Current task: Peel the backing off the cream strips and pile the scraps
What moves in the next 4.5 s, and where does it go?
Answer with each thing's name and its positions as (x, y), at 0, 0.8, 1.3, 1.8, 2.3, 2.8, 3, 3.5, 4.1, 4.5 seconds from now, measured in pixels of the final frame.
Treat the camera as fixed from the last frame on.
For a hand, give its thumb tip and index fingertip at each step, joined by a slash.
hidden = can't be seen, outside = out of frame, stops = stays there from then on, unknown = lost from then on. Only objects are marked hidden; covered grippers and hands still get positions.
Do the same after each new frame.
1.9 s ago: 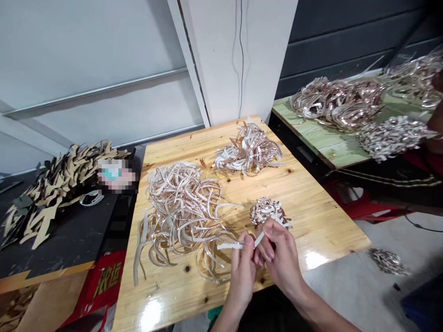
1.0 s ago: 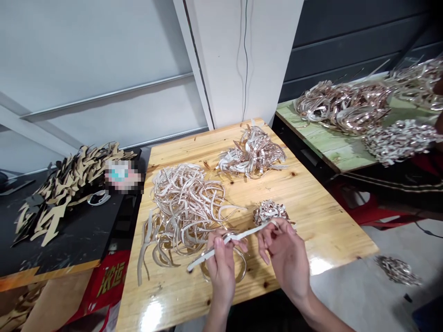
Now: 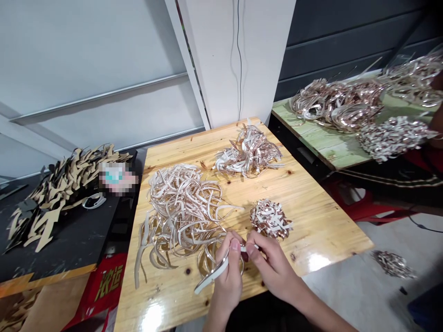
cream strip with metallic side: (223, 265) (234, 247) (239, 253) (237, 250) (227, 261) (229, 265) (230, 266) (232, 265) (217, 268) (196, 226)
white backing scrap: hidden hidden hidden hidden hidden hidden hidden (258, 249) (294, 212) (273, 220)
left hand: (235, 240)/(246, 253) (230, 237)/(237, 255) (247, 249)/(255, 258) (240, 243)/(251, 256) (231, 253)/(245, 248) (245, 252)/(250, 266) (243, 255)/(253, 268) (246, 253)/(255, 264) (229, 251)/(242, 263) (205, 219)/(214, 232)
right hand: (247, 243)/(252, 262) (264, 228)/(270, 250) (263, 243)/(266, 267) (276, 225)/(280, 246) (247, 244)/(255, 251) (248, 256)/(257, 269) (250, 253)/(258, 268) (259, 236)/(266, 258) (293, 212)/(297, 227) (274, 217)/(278, 235)

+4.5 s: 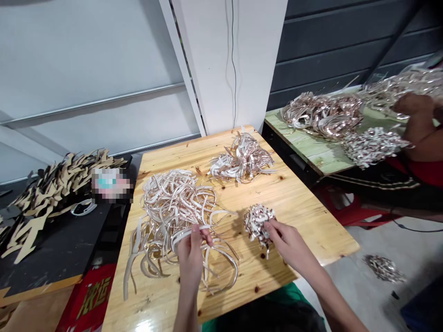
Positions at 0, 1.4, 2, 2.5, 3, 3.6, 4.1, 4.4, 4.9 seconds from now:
cream strip with metallic side: hidden (259, 165) (246, 181) (248, 193) (254, 236) (234, 252) (227, 251) (224, 251) (233, 245)
left hand: (198, 224)/(208, 237) (236, 209)/(232, 201) (238, 174)/(244, 176) (242, 189)/(244, 191) (258, 237)/(256, 249) (234, 249)/(240, 267) (214, 247)/(231, 258) (214, 251)/(230, 261) (240, 238)/(244, 257)
right hand: (266, 222)/(270, 239) (261, 162)/(260, 169) (261, 177)/(254, 179) (264, 190)/(265, 201) (260, 238)/(257, 249) (240, 257)/(241, 269) (244, 237)/(249, 251) (248, 233)/(246, 246) (243, 244)/(250, 259)

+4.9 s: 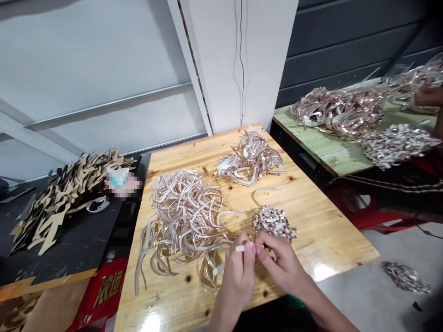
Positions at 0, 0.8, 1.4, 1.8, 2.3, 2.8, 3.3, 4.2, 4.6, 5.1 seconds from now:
cream strip with metallic side: (242, 248) (251, 240) (245, 250) (243, 245) (229, 249) (232, 258) (236, 247) (232, 252) (233, 245) (231, 249)
left hand: (249, 241)/(253, 260) (238, 231)/(249, 253) (253, 239)/(261, 257) (246, 234)/(252, 252) (223, 247)/(238, 251) (245, 242)/(246, 252) (237, 243)/(250, 258) (222, 248)/(241, 254) (245, 238)/(253, 253) (240, 240)/(251, 254)
right hand: (253, 248)/(260, 263) (281, 219)/(284, 241) (275, 219)/(278, 240) (298, 217)/(301, 237) (250, 235)/(257, 244) (250, 243)/(255, 259) (254, 236)/(256, 257) (246, 238)/(250, 249) (244, 245)/(252, 258) (258, 233)/(266, 252)

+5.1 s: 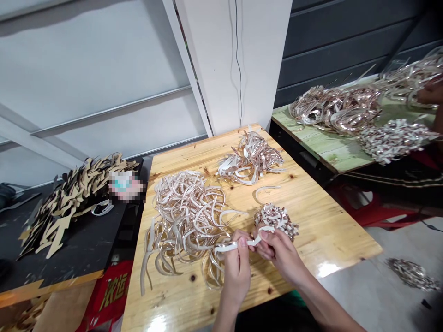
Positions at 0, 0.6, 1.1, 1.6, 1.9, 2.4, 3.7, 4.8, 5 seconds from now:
cream strip with metallic side: (234, 246) (217, 245) (194, 207) hidden hidden hidden hidden hidden hidden
cream strip with metallic side: (261, 189) (261, 189) (261, 189) (261, 184) (292, 173) (255, 207) (240, 253) (251, 237) (247, 225)
white backing scrap: (264, 231) (289, 218) (281, 219) hidden hidden hidden hidden hidden hidden
left hand: (242, 237)/(253, 250) (224, 236)/(237, 247) (195, 203)/(205, 218) (235, 215)/(244, 233) (253, 209)/(257, 215) (273, 216)/(273, 228) (256, 227)/(254, 246) (256, 230)/(255, 240) (253, 227)/(250, 243)
right hand: (260, 229)/(268, 248) (291, 211)/(286, 220) (282, 221)/(285, 232) (272, 182)/(275, 183) (290, 181)/(291, 189) (276, 228)/(277, 240) (261, 231)/(259, 230) (263, 235)/(262, 238) (264, 236)/(262, 240)

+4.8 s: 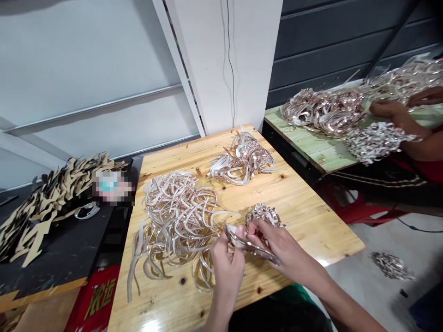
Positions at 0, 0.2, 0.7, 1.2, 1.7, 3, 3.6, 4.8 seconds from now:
cream strip with metallic side: (239, 240) (235, 227) (212, 236) (213, 236) (211, 238) (244, 241) (250, 248) (244, 240)
left hand: (245, 232)/(244, 242) (242, 228)/(240, 245) (229, 224)/(236, 242) (229, 229)/(238, 248) (229, 228)/(236, 251) (245, 245)/(248, 262) (240, 242)/(250, 254) (240, 238)/(246, 251)
right hand: (252, 236)/(251, 240) (253, 238)/(251, 241) (253, 232)/(255, 235) (245, 236)/(253, 256) (246, 236)/(243, 238) (250, 254)/(257, 267) (258, 249)/(259, 262) (249, 241)/(256, 255)

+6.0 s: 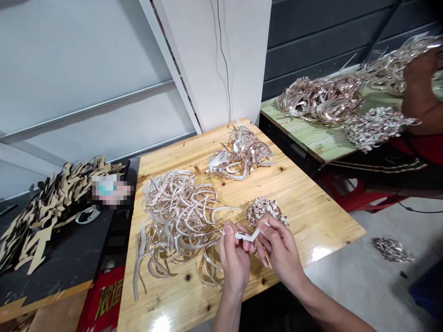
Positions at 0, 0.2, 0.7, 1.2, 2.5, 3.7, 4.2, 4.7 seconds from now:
cream strip with metallic side: (242, 236) (242, 236) (239, 237) (242, 238) (235, 258) (242, 240) (243, 247) (242, 247)
left hand: (229, 223)/(238, 243) (226, 226)/(240, 243) (247, 234)/(256, 243) (245, 231)/(256, 250) (245, 240)/(249, 249) (239, 232)/(243, 253) (255, 235)/(261, 249) (253, 232)/(260, 248)
right hand: (257, 221)/(259, 240) (270, 226)/(267, 246) (266, 223)/(264, 241) (274, 209)/(278, 230) (254, 233)/(258, 251) (268, 216)/(277, 233) (267, 233)/(274, 250) (274, 212)/(282, 231)

